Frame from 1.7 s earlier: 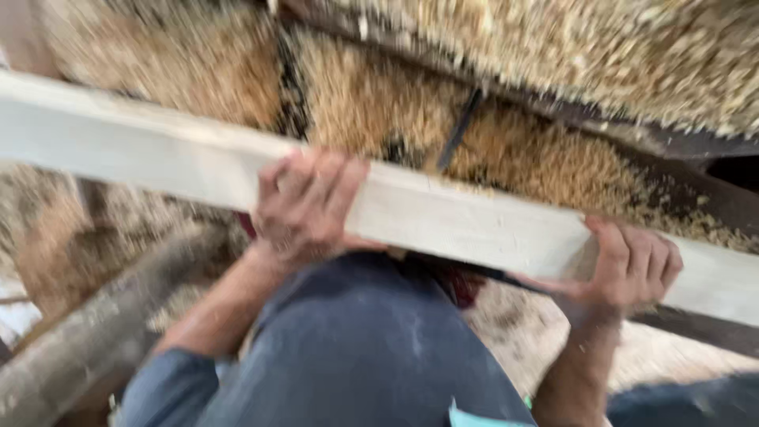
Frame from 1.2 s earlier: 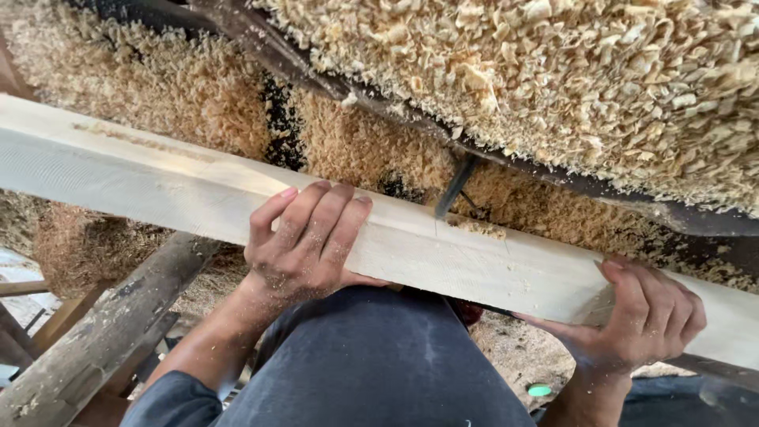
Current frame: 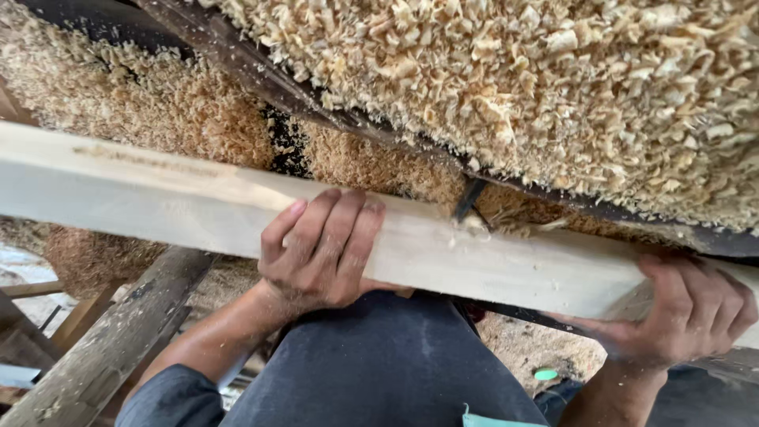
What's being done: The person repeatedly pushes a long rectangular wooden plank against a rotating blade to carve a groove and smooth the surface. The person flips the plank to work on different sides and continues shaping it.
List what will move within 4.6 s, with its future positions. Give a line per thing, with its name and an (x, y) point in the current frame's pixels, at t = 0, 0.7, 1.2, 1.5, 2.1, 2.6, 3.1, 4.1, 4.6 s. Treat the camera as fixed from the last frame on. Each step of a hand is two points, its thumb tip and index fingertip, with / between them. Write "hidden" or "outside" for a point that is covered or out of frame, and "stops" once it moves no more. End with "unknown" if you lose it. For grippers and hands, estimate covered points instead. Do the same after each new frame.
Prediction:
long pale wooden plank: (409, 247) (431, 246) (419, 238) (415, 235) (423, 243) (424, 234) (435, 245) (415, 234) (423, 247)
left hand: (409, 281)/(369, 200) (411, 279)/(365, 191) (413, 269)/(369, 187) (408, 276)/(365, 198) (436, 264)/(382, 169) (421, 283)/(381, 201) (417, 288)/(379, 201) (410, 282)/(369, 193) (408, 273)/(368, 188)
right hand: (554, 310)/(645, 275) (545, 305)/(633, 274) (548, 296)/(638, 265) (560, 305)/(657, 274) (559, 276)/(645, 234) (556, 310)/(644, 270) (560, 316)/(654, 287) (566, 308)/(658, 278) (543, 302)/(633, 272)

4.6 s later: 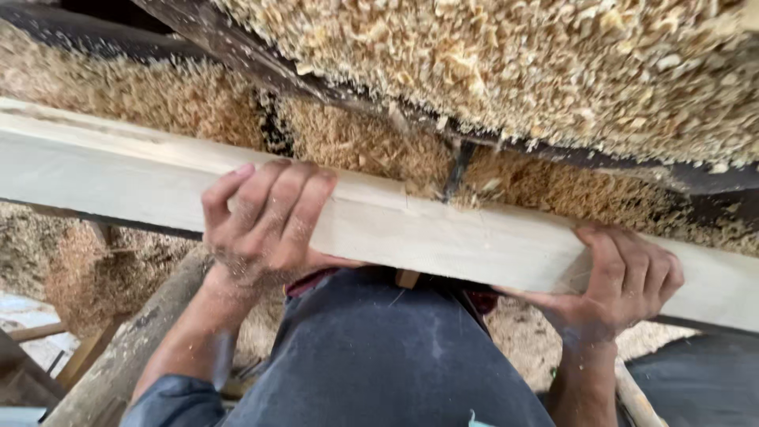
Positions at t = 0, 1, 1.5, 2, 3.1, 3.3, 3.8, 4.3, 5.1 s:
long pale wooden plank: (385, 225) (389, 235) (372, 225) (380, 230) (367, 208) (311, 179) (315, 227) (458, 248) (316, 268)
left hand: (368, 243)/(325, 167) (356, 252)/(306, 186) (360, 246)/(304, 165) (364, 235)/(318, 163) (357, 274)/(327, 183) (393, 323)/(376, 230) (335, 309)/(277, 225) (325, 246)/(286, 177) (262, 255)/(176, 272)
right hand: (508, 274)/(588, 237) (490, 280)/(571, 234) (484, 271)/(566, 228) (507, 266)/(588, 220) (486, 241)/(549, 197) (439, 221)/(494, 175) (409, 235)/(472, 179) (609, 319)/(719, 275) unknown

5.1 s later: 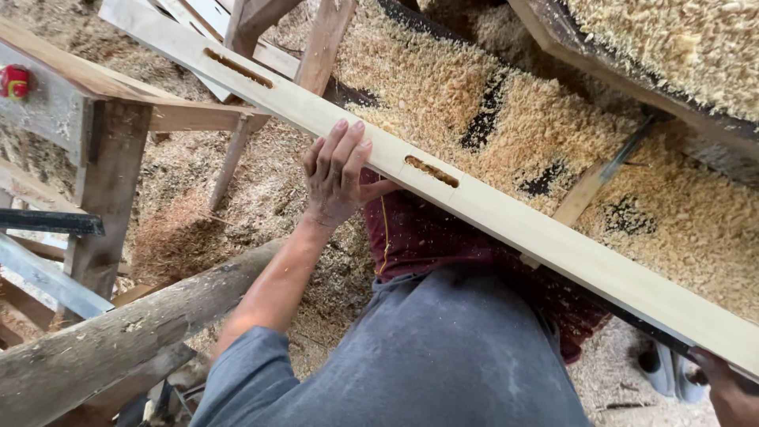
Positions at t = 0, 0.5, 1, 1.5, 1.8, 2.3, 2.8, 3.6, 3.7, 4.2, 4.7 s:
long pale wooden plank: (451, 192) (444, 169) (511, 184) (524, 201) (539, 187) (485, 134) (538, 170) (548, 172) (550, 173) (553, 162) (540, 168)
left hand: (406, 177)/(366, 145) (450, 227)/(418, 146) (533, 238)/(508, 163) (491, 200)/(459, 129) (533, 235)/(544, 141) (545, 163)/(553, 120) (547, 199)/(542, 122) (556, 170)/(540, 130) (541, 152)/(536, 132) (547, 141)/(543, 120) (563, 205)/(544, 132)

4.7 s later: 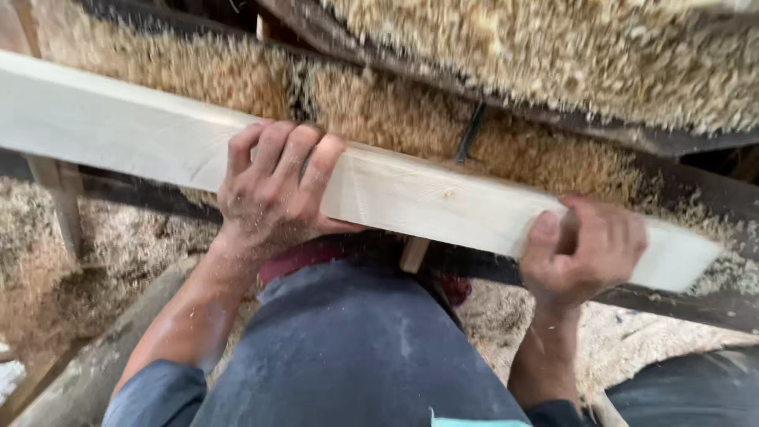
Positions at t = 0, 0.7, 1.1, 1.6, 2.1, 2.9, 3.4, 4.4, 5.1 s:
long pale wooden plank: (356, 184) (373, 189) (373, 187) (365, 173) (375, 194) (362, 191) (372, 200) (377, 190) (380, 192)
left hand: (385, 227)/(340, 149) (339, 175)/(341, 156) (337, 169)/(344, 145) (397, 198)/(351, 131) (355, 183)/(352, 151) (390, 214)/(351, 140) (354, 181)/(356, 153) (398, 206)/(360, 140) (369, 181)/(364, 149)
right hand: (551, 217)/(564, 209) (547, 229)/(552, 222) (545, 225)/(550, 217) (575, 211)/(581, 193) (561, 227)/(565, 219) (565, 229)/(573, 215) (566, 229)/(565, 220) (574, 223)/(578, 212) (573, 228)/(570, 222)

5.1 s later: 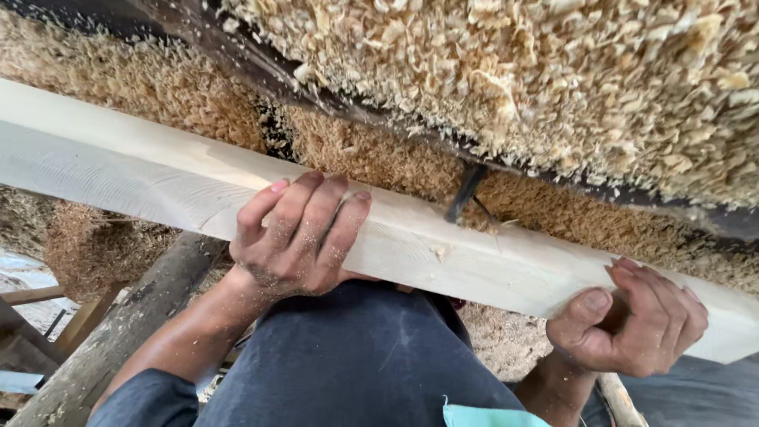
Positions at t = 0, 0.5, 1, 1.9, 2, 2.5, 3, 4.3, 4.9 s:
long pale wooden plank: (379, 237) (384, 245) (370, 247) (391, 243) (384, 240) (387, 254) (396, 246) (373, 259) (378, 254)
left hand: (363, 235)/(359, 195) (355, 230)/(361, 197) (395, 295)/(358, 215) (368, 223)/(374, 192) (379, 232)/(367, 179) (378, 254)/(367, 206) (378, 221)/(385, 200) (321, 248)/(303, 208) (328, 246)/(298, 193)
right hand: (614, 303)/(612, 286) (627, 303)/(625, 289) (617, 331)/(618, 308) (641, 302)/(643, 280) (652, 288)/(656, 271) (628, 327)/(633, 304) (635, 298)/(623, 282) (635, 321)/(630, 301) (658, 315)/(660, 294)

